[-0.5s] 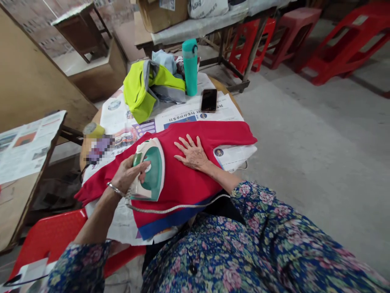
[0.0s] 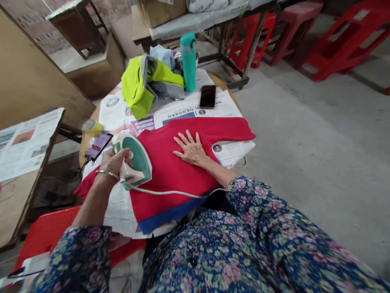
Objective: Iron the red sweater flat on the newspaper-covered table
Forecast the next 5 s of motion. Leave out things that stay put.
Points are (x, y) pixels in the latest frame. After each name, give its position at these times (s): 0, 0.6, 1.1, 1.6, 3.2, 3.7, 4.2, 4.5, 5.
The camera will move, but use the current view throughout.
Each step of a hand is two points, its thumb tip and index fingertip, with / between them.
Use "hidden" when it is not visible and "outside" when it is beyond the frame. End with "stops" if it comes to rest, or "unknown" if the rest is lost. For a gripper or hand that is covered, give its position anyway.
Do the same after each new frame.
green and white electric iron: (132, 162) (136, 201) (128, 160) (137, 208) (156, 150) (141, 151) (140, 182) (140, 206) (148, 162)
left hand: (134, 149)/(124, 151) (135, 196)/(126, 205) (131, 147)/(121, 152) (137, 207)/(125, 217) (157, 148)/(150, 146) (143, 143)/(138, 144) unknown
right hand: (172, 151)/(172, 138) (173, 151)/(172, 137) (173, 150)/(172, 137) (173, 148)/(172, 136) (173, 150)/(181, 134) stops

